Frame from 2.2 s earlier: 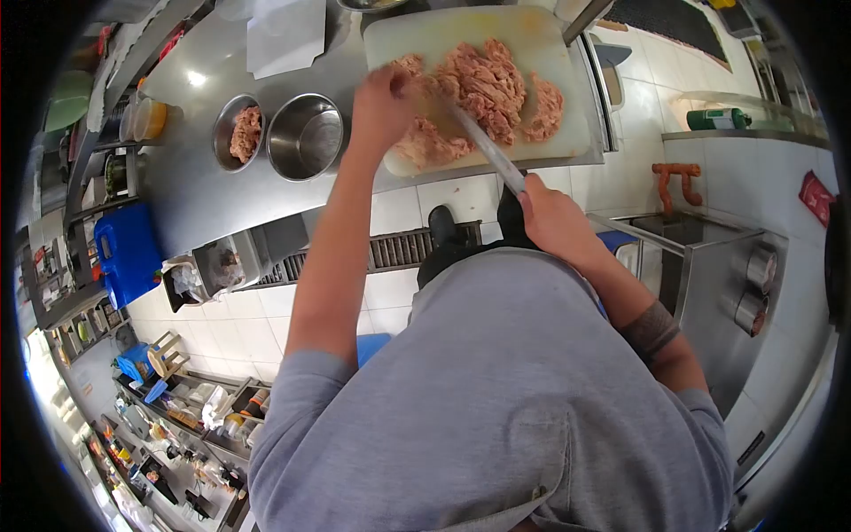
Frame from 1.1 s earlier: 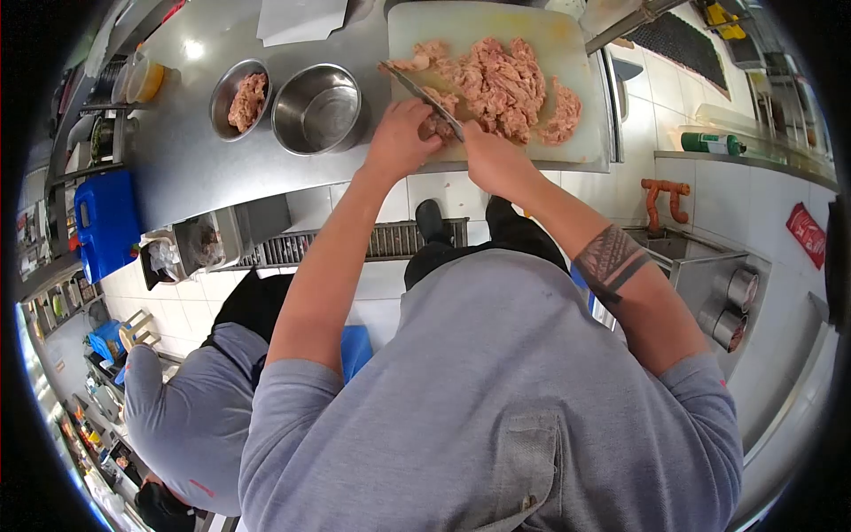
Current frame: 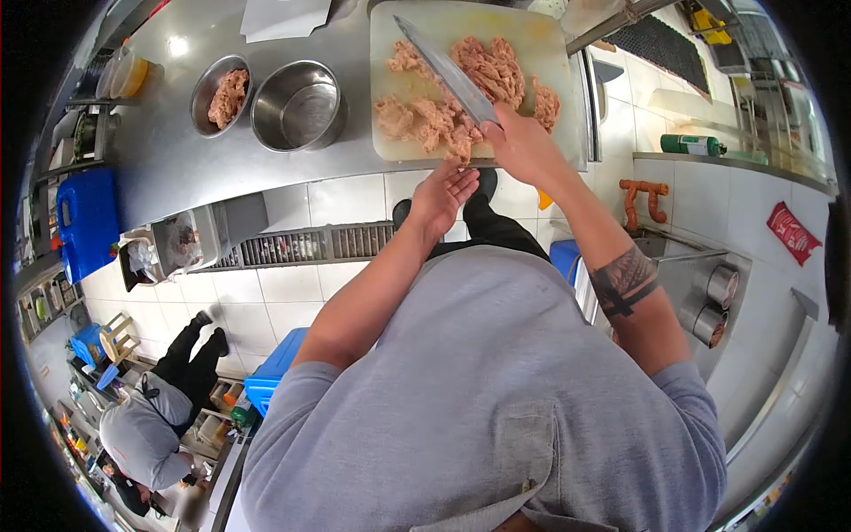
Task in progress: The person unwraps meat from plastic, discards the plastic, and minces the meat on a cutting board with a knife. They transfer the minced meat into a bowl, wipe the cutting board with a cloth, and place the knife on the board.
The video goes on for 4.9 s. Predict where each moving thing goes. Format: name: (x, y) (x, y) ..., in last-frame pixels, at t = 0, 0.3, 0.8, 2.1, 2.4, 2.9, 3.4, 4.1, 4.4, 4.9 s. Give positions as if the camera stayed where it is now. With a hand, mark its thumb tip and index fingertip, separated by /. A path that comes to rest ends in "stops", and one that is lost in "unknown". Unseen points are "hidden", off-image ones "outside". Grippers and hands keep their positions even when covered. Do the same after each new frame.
chef's knife with yellow handle: (468, 93) (483, 110) (513, 143) (494, 182) (507, 169) (498, 174) (458, 163) (416, 129) (452, 156) (406, 106)
left hand: (451, 159)/(463, 162) (452, 154)/(460, 157) (459, 166)/(475, 152) (431, 159)/(438, 148) (432, 154)/(436, 140) (402, 120)/(392, 96) (400, 129)/(394, 112) (399, 129)/(390, 110) (403, 123)/(395, 104) (412, 128)/(402, 106)
right hand: (487, 124)/(499, 120) (509, 149)/(519, 145) (535, 189)/(544, 189) (528, 216)/(537, 215) (539, 202)/(548, 201) (530, 207)/(540, 209) (489, 196)/(498, 192) (456, 173)/(459, 161) (487, 198)/(492, 185) (445, 143)/(446, 135)

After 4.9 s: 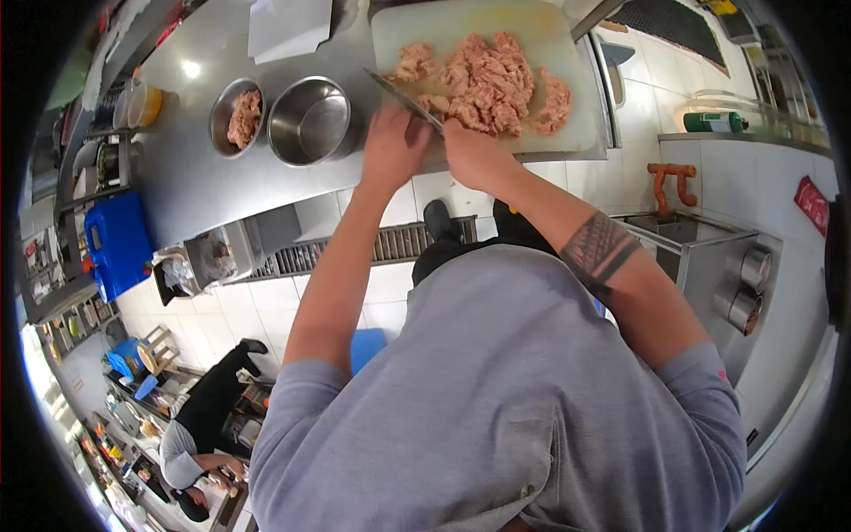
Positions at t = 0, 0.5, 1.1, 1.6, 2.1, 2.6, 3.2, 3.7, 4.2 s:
chef's knife with yellow handle: (418, 110) (480, 158) (549, 104) (596, 108) (623, 132) (613, 93) stops
small steel bowl with meat scraps: (237, 118) (237, 118) (237, 118) (237, 118) (237, 118) (237, 118) (209, 136) (117, 239) hidden
empty straight-sided steel pot: (310, 121) (310, 121) (310, 121) (310, 121) (310, 121) (308, 120) (295, 172) (246, 148) (247, 145)
left hand: (424, 132)/(412, 111) (411, 116)/(398, 101) (530, 111)/(473, 52) (462, 75)/(431, 50) (468, 63)/(429, 36) (332, 124)/(354, 140) (271, 212)/(286, 224) (227, 195)/(246, 220) (442, 286)/(441, 260)
right hand: (458, 144)/(459, 136) (516, 189)/(524, 183) (557, 133)/(566, 144) (602, 140)/(611, 141) (636, 148)/(640, 157) (625, 90)/(628, 80) (220, 116)/(243, 103) (332, 112)/(342, 107) (499, 382)/(500, 376)

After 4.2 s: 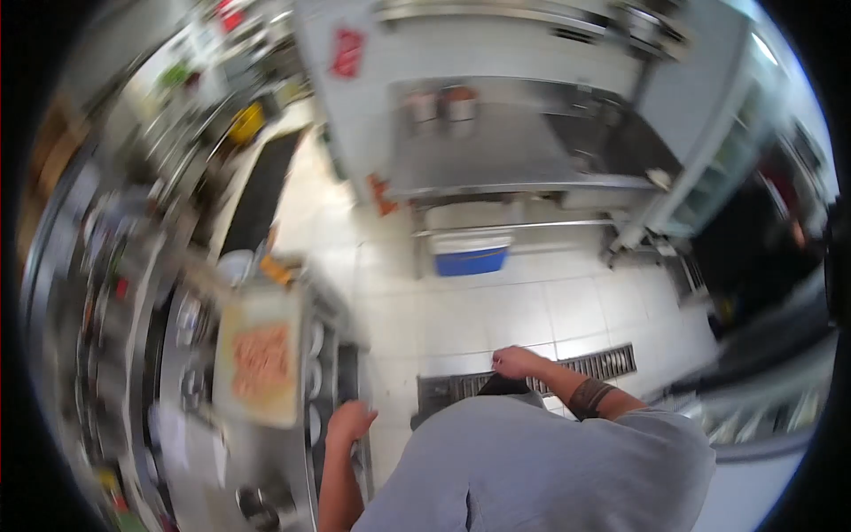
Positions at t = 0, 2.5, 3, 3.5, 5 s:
large steel mixing bowl: hidden hidden (815, 197) hidden (264, 451)

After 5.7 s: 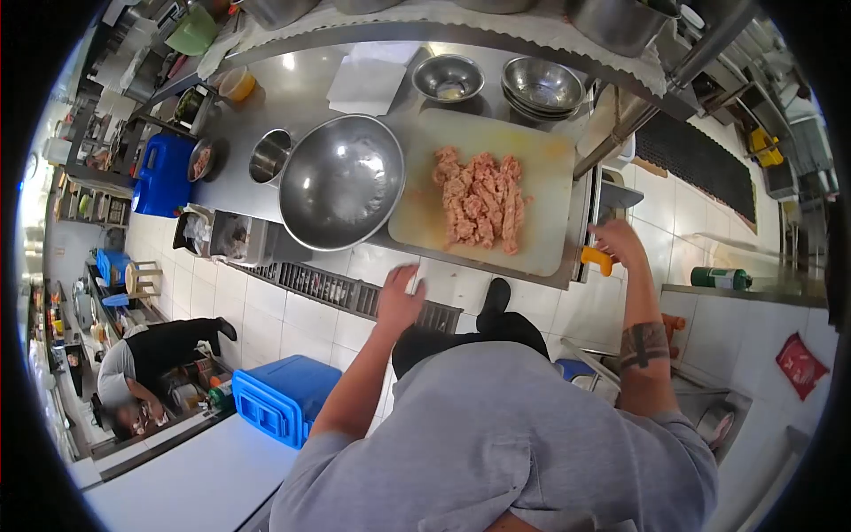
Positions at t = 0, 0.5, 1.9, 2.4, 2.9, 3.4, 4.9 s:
chef's knife with yellow handle: (593, 223) (650, 255) (489, 212) (488, 173) (522, 176) (549, 216) (398, 214)
pile of chopped raw meat: (480, 199) (484, 197) (415, 151) (343, 188) (339, 189) (339, 189) (281, 209)
left hand: (424, 281)/(413, 263) (508, 226)/(457, 185) (427, 163)/(376, 135) (318, 172)/(313, 168) (426, 165)/(412, 150) (443, 205)/(429, 179) (328, 203)/(309, 173)
right hand: (599, 223)/(606, 226) (668, 292)/(658, 263) (474, 218)/(475, 181) (489, 209)/(484, 177) (531, 185)/(514, 167) (566, 241)/(560, 220) (385, 257)/(384, 228)

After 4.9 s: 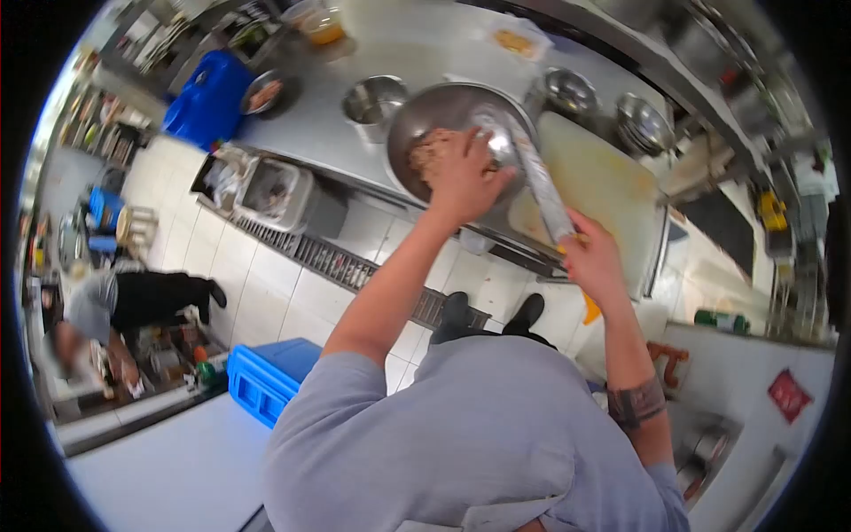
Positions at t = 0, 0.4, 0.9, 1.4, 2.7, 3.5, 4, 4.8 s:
chef's knife with yellow handle: (547, 199) (576, 202) (628, 280) (575, 270) (519, 183) (597, 256) (587, 240) (607, 208)
pile of chopped raw meat: (432, 156) (460, 162) stops
left hand: (506, 166)/(488, 128) (459, 180)/(452, 172) (503, 256)/(507, 243) (542, 227)/(552, 214) (478, 151)/(462, 122) (523, 277)/(522, 266) (490, 209)/(494, 229) (502, 259)/(505, 271)
right hand: (564, 235)/(562, 207) (590, 244)/(592, 210) (617, 301)/(633, 283) (571, 298)/(585, 276) (556, 218)/(544, 184) (598, 277)/(613, 257) (605, 256)/(614, 236) (614, 230)/(616, 208)

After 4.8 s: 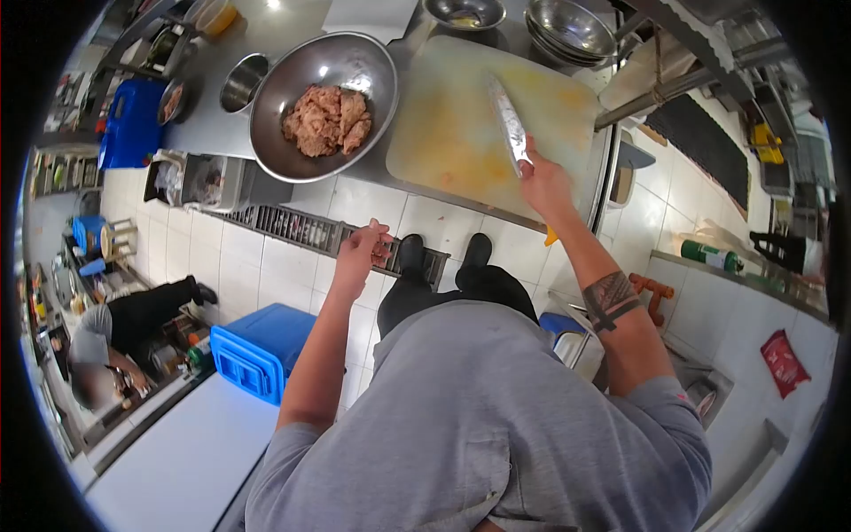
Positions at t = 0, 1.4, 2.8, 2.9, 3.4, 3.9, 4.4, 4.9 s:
chef's knife with yellow handle: (515, 136) (427, 181) (204, 188) (210, 188) (227, 204) (222, 194) (319, 252) (495, 326)
left hand: (372, 219)/(387, 228) (264, 250)/(278, 258) (202, 330)/(215, 335) (203, 327)/(214, 333) (196, 306)/(207, 312) (201, 327)/(208, 335) (204, 294)/(210, 300) (267, 218)/(280, 224)
right hand: (525, 162)/(528, 135) (428, 206)/(442, 184) (206, 197)/(210, 190) (214, 197)/(215, 188) (237, 220)/(228, 207) (222, 202)/(231, 194) (319, 266)/(326, 262) (469, 337)/(507, 329)

